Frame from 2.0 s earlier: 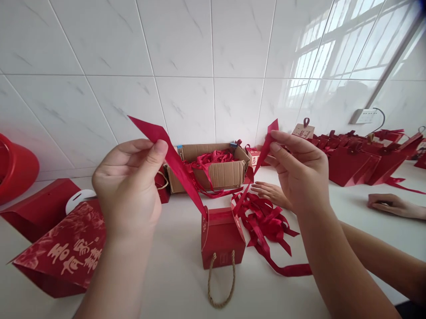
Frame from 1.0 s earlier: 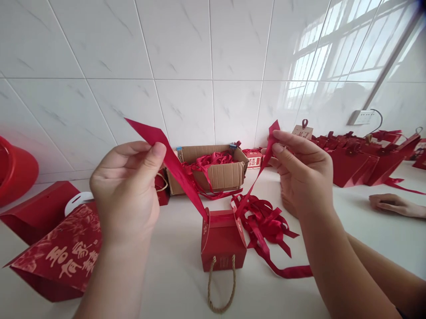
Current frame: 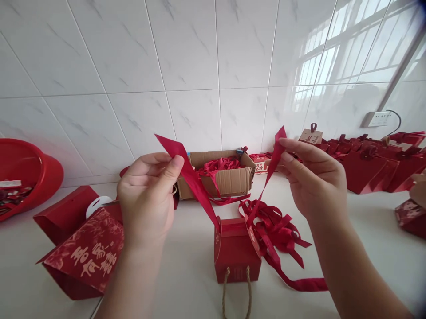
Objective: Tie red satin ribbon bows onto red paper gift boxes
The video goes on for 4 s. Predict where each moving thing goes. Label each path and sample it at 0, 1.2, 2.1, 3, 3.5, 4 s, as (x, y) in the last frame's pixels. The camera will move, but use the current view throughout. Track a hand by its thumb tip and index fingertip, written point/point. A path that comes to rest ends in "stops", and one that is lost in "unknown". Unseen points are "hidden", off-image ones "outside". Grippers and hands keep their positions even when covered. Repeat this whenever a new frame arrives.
long red satin ribbon: (234, 228) (232, 231) (231, 230) (233, 229) (235, 211) (235, 239)
left hand: (179, 160)/(169, 157) (241, 191)/(229, 182) (230, 187)/(228, 179) (220, 173)/(223, 171) (191, 191)/(194, 181) (168, 239)/(178, 233)
right hand: (282, 156)/(283, 141) (242, 192)/(234, 173) (249, 190)/(236, 195) (255, 195)/(237, 193) (296, 213)/(286, 214) (333, 257)/(328, 260)

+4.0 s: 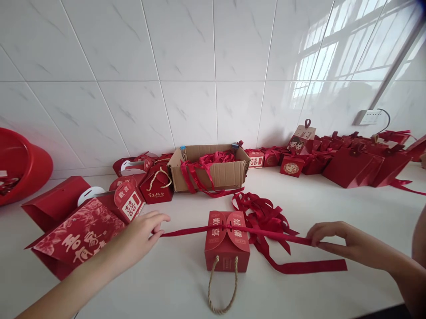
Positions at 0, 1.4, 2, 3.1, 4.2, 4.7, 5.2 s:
small red gift box with rope handle: (227, 242) (228, 241) (228, 241) (232, 244) (235, 249) (236, 252) (240, 251)
long red satin ribbon: (226, 228) (227, 227) (228, 227) (232, 228) (229, 222) (233, 231) (239, 232)
left hand: (162, 228)/(171, 222) (220, 225)/(207, 227) (221, 226)/(207, 230) (218, 235)/(213, 219) (217, 219)/(209, 226) (219, 228)/(199, 241) unknown
right hand: (316, 243)/(312, 245) (242, 228)/(251, 231) (245, 229)/(260, 233) (260, 229)/(253, 228) (238, 221)/(237, 228) (242, 221)/(240, 231) (242, 223)/(245, 233)

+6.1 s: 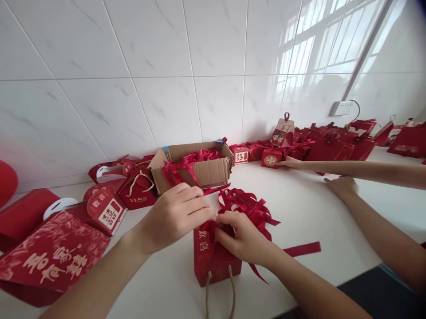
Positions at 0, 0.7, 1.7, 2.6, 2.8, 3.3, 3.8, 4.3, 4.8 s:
small red gift box with rope handle: (217, 254) (215, 255) (213, 255) (207, 254) (207, 253) (215, 253) (215, 253) (214, 257) (213, 257)
long red satin ribbon: (214, 228) (213, 223) (210, 232) (206, 223) (206, 222) (211, 229) (216, 231) (211, 237) (209, 241)
left hand: (210, 211)/(211, 216) (207, 225)/(202, 229) (197, 233)/(204, 234) (202, 223)/(200, 220) (205, 232)/(203, 232) (205, 234)/(201, 239) (203, 235)/(201, 235) (201, 233)/(205, 229) (195, 234)/(204, 237)
right hand: (218, 233)/(219, 241) (215, 226)/(217, 229) (215, 232)/(208, 233) (208, 231)/(207, 236) (208, 231)/(205, 231) (213, 229)/(220, 236) (230, 226)/(244, 228) (217, 229)/(210, 223) (225, 234)/(207, 245)

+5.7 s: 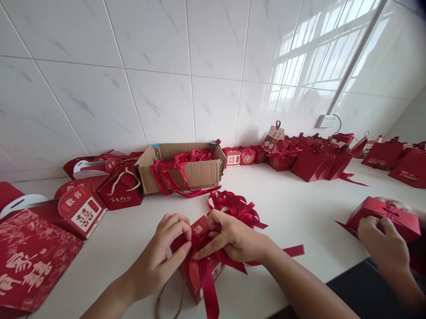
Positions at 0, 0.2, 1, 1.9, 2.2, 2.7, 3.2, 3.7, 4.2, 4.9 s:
small red gift box with rope handle: (200, 261) (199, 263) (184, 281) (184, 282) (173, 284) (172, 283) (183, 281) (186, 280) (187, 280) (193, 276)
long red satin ribbon: (199, 248) (198, 249) (198, 257) (202, 258) (203, 259) (209, 258) (208, 253) stops
left hand: (187, 240)/(187, 248) (185, 243)/(185, 250) (188, 244)/(176, 255) (196, 244)/(174, 255) (199, 251)/(182, 261) (202, 256)/(170, 260) (201, 252)/(195, 253) (202, 250)/(181, 260) (202, 253)/(182, 261) (201, 246)/(175, 258)
right hand: (214, 239)/(195, 259) (214, 241)/(195, 263) (210, 252)/(191, 273) (212, 249)/(193, 275) (212, 251)/(193, 276) (213, 241)/(217, 243) (215, 235)/(213, 227) (217, 237)/(207, 227) (212, 239)/(202, 238) (218, 232)/(211, 229)

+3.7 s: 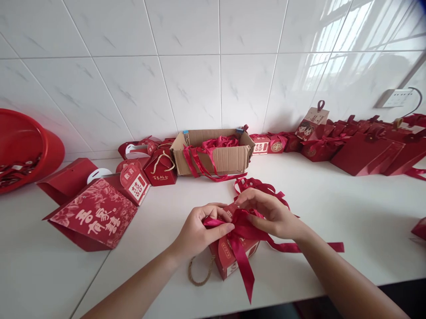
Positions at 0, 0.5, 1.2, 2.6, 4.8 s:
small red gift box with rope handle: (234, 245) (233, 245) (230, 246) (230, 244) (291, 151)
long red satin ribbon: (237, 229) (236, 229) (235, 228) (231, 229) (292, 141)
left hand: (233, 225)/(216, 230) (234, 228)/(216, 232) (233, 222)/(210, 228) (219, 207)/(221, 224) (87, 211)/(59, 212)
right hand: (249, 216)/(239, 206) (244, 217)/(235, 215) (248, 213)/(243, 209) (258, 237)/(233, 204) (271, 176)/(270, 178)

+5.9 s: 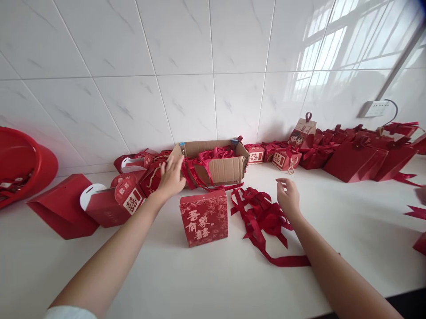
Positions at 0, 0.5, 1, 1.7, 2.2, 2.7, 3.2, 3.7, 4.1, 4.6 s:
cardboard box of red ribbons: (212, 165) (207, 164) (207, 163) (204, 164) (206, 163) (203, 163) (206, 162) (204, 162) (200, 163) (199, 158)
left hand: (185, 176)/(186, 161) (190, 192)/(190, 185) (188, 195)/(191, 193) (189, 193)/(191, 192) (188, 194)/(191, 193) (189, 194)/(191, 194) (188, 194)/(191, 195) (188, 194)/(190, 194) (185, 192)/(189, 193) (176, 158)/(174, 153)
right hand: (281, 183)/(276, 181) (265, 176)/(261, 175) (191, 170)/(182, 176) (215, 154)/(213, 153) (194, 170)/(187, 173) (220, 161)/(223, 163) (181, 176)/(182, 174) (179, 165)/(179, 166) (199, 139)/(198, 136) (227, 144)/(224, 141)

